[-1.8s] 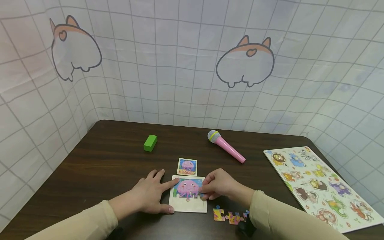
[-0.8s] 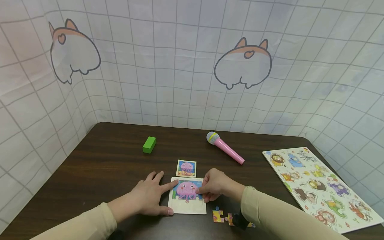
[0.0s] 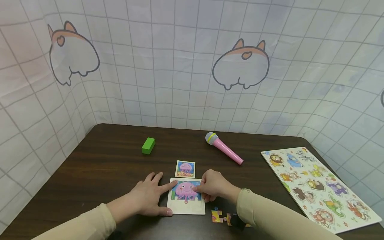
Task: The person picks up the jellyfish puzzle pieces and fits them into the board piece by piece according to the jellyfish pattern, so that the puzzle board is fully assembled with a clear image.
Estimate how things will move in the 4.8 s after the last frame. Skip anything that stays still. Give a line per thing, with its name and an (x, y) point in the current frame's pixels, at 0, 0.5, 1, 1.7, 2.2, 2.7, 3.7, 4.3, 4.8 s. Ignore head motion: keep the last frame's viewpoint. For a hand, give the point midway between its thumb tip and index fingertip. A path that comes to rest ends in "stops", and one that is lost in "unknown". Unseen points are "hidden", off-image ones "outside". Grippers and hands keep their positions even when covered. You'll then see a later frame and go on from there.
yellow puzzle piece with blue tab: (217, 216) (217, 216) (217, 216) (217, 216) (217, 216) (215, 214) (182, 203) (176, 203) (176, 205)
right hand: (196, 189) (198, 188) (195, 195) (217, 196) (213, 211) (211, 211) (182, 193) (177, 195) (176, 197)

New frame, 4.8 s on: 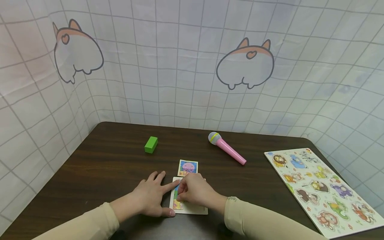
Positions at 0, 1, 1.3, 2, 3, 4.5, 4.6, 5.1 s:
pink and yellow puzzle piece: (235, 221) (235, 221) (235, 221) (235, 221) (235, 220) (196, 201) (194, 202) (189, 204)
right hand: (179, 196) (188, 204) (189, 205) (193, 194) (233, 214) (199, 194) (196, 195) (190, 198)

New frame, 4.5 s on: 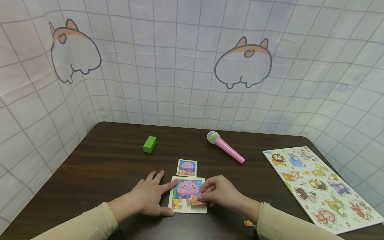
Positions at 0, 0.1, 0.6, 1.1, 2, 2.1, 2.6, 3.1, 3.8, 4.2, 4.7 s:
pink and yellow puzzle piece: (195, 200) (193, 201) (187, 203) stops
right hand: (198, 193) (195, 194) (189, 198) (190, 198) (187, 198) (188, 198) (191, 200) (193, 198) (235, 198) (246, 205) (245, 214)

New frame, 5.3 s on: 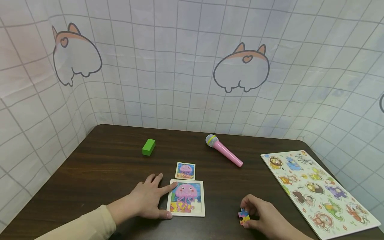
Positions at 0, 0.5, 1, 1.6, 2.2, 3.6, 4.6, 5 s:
blue, yellow and pink corner puzzle piece: (244, 217) (236, 209) (217, 202) (198, 206) (195, 207) (195, 207) hidden hidden
right hand: (239, 213) (233, 205) (216, 198) (198, 201) (197, 201) (197, 201) (183, 201) (183, 201)

